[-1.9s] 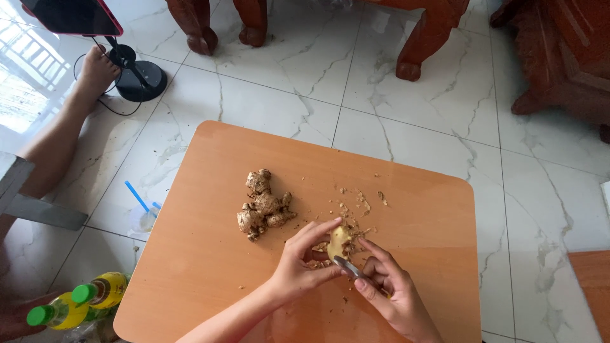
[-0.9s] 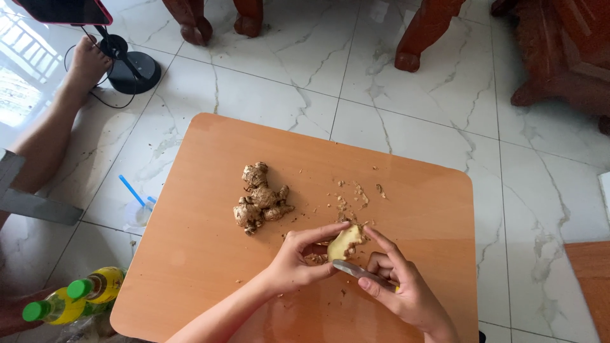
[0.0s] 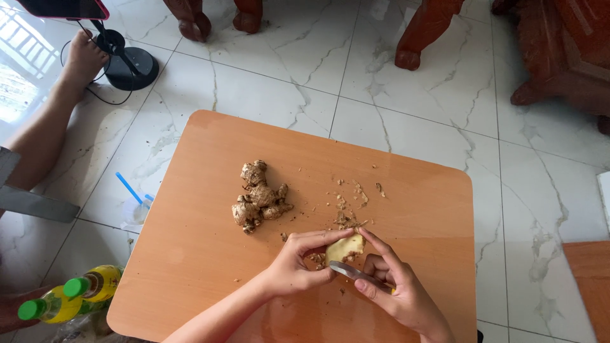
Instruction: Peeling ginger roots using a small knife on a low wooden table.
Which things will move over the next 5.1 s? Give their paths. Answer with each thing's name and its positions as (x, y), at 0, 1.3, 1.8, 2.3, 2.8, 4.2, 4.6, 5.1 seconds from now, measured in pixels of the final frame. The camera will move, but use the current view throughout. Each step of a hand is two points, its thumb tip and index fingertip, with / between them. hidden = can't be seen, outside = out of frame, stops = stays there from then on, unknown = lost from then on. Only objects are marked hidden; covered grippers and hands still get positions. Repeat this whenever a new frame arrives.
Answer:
partly peeled ginger piece: (345, 249) (349, 261) (346, 255) (347, 257) (345, 251) (344, 247) (344, 251) (342, 246)
left hand: (331, 270)/(353, 231) (333, 281)/(355, 247) (336, 278)/(351, 238) (336, 279)/(351, 242) (335, 273)/(347, 237) (336, 271)/(342, 235) (339, 274)/(344, 238) (337, 271)/(339, 235)
right hand: (356, 286)/(360, 231) (352, 292)/(350, 237) (350, 287)/(353, 234) (351, 289)/(351, 233) (346, 283)/(351, 229) (347, 281)/(355, 236) (350, 286)/(351, 237) (347, 281)/(351, 241)

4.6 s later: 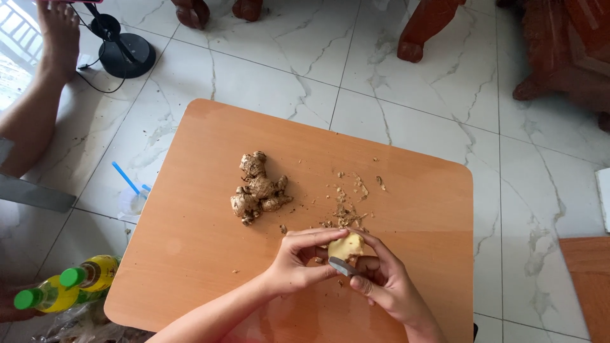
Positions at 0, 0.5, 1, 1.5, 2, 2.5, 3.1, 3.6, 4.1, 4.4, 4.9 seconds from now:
partly peeled ginger piece: (345, 247) (343, 242) (343, 241) (340, 235) stops
small knife with orange handle: (363, 280) (359, 275) (367, 273) (365, 275) (364, 269) stops
left hand: (339, 270)/(345, 234) (337, 267)/(341, 231) (342, 269)/(348, 219) (337, 263)/(344, 216) (337, 259)/(343, 216) (335, 256)/(344, 216) (337, 256)/(345, 217) (337, 260)/(344, 217) (335, 261)/(336, 216) (336, 259)/(336, 218) (336, 258)/(343, 216)
right hand: (350, 282)/(352, 233) (347, 277)/(352, 236) (357, 277)/(365, 242) (354, 279)/(352, 256) (350, 275)/(349, 254) (350, 274)/(346, 253) (349, 272)/(347, 254) (350, 275)/(349, 254) (348, 275)/(345, 253) (352, 273)/(352, 248) (351, 276)/(353, 251)

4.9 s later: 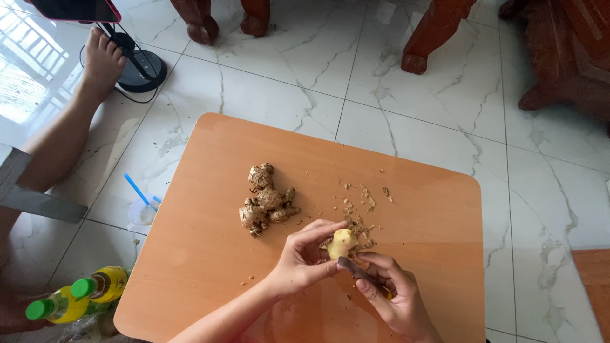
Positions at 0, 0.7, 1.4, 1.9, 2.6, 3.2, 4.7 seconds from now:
small knife with orange handle: (370, 279) (371, 286) (367, 287) (370, 288) (366, 293) (365, 289) (361, 285)
left hand: (343, 268)/(349, 225) (341, 277)/(354, 240) (339, 275)/(350, 239) (339, 277)/(351, 240) (336, 277)/(348, 241) (336, 277)/(347, 239) (335, 274)/(343, 235)

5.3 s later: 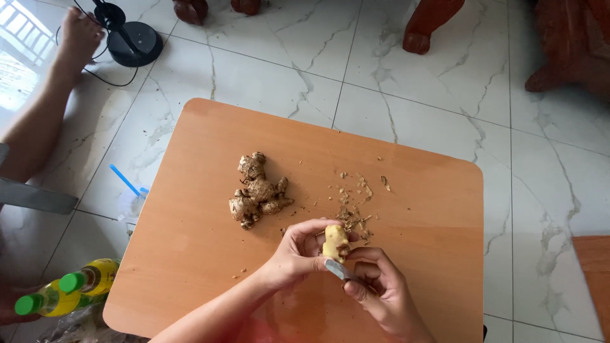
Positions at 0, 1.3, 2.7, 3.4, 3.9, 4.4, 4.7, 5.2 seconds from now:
small knife with orange handle: (357, 283) (358, 274) (383, 292) (373, 295) (367, 278) (365, 274) stops
left hand: (330, 267)/(339, 224) (335, 267)/(335, 224) (322, 229)/(331, 195) (338, 264)/(351, 218) stops
right hand: (345, 287)/(348, 260) (347, 275)/(348, 257) (379, 270)/(369, 246) (360, 278)/(370, 228) (355, 277)/(365, 229) (353, 274)/(363, 233) stops

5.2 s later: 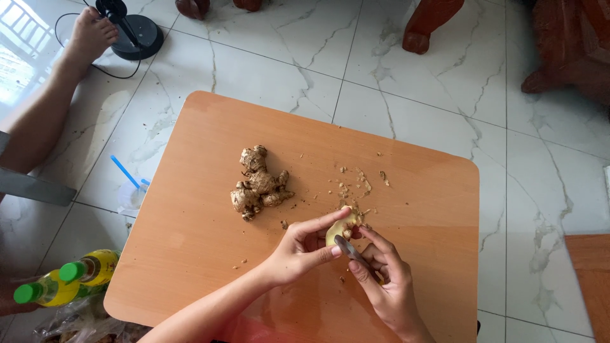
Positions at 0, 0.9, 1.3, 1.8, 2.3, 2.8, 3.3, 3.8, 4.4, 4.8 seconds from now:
partly peeled ginger piece: (341, 229) (344, 234) (343, 232) (334, 229) (324, 260) (318, 264) (323, 272) (297, 271) (332, 266) (334, 260)
small knife with orange handle: (364, 263) (366, 265) (366, 263) (356, 264) (348, 295) (373, 337) (359, 302) (402, 289) (419, 203) (429, 190)
left hand: (339, 254)/(349, 211) (340, 266)/(351, 212) (341, 266)/(350, 210) (332, 257)/(338, 205) (330, 281)/(326, 231) (327, 286)/(321, 230) (331, 287)/(325, 237) (283, 272)/(306, 229) (319, 269)/(332, 229) (325, 267)/(332, 225)
right hand: (351, 265)/(361, 228) (353, 272)/(357, 247) (351, 267)/(354, 246) (341, 265)/(343, 239) (338, 294)/(332, 271) (341, 285)/(336, 259) (338, 294)/(330, 275) (367, 258)/(375, 245) (404, 178)/(440, 149) (401, 167)/(440, 144)

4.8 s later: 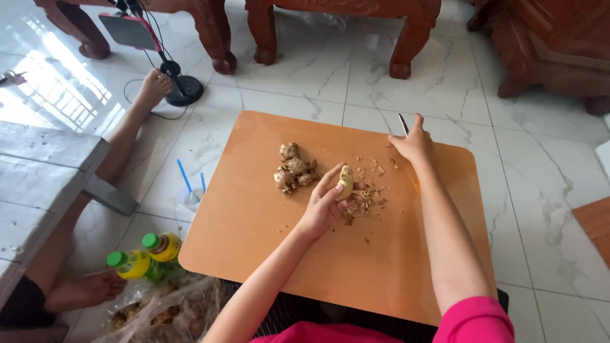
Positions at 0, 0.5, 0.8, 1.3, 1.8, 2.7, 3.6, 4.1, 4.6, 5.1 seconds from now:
partly peeled ginger piece: (345, 182) (345, 190) (358, 188) (357, 182) (359, 182) stops
small knife with orange handle: (413, 152) (415, 156) (392, 223) (383, 205) (380, 204) (378, 205) (376, 208) (379, 208) (380, 205) (395, 238)
left hand: (339, 184)/(341, 161) (352, 211)/(344, 169) (366, 212)/(359, 168) (362, 204)/(363, 163) (360, 199)/(366, 165) (359, 205)/(362, 164) (355, 203)/(365, 168) (360, 204)/(363, 165) (363, 207)/(364, 164) (364, 211)/(365, 164)
right hand: (388, 137)/(414, 118) (393, 139)/(424, 121) (379, 185)/(380, 159) (376, 204)/(373, 181) (375, 201)/(370, 179) (369, 202)/(361, 184) (369, 203)/(358, 187) (371, 203)/(363, 179) (374, 200)/(366, 180) (384, 198)/(377, 180)

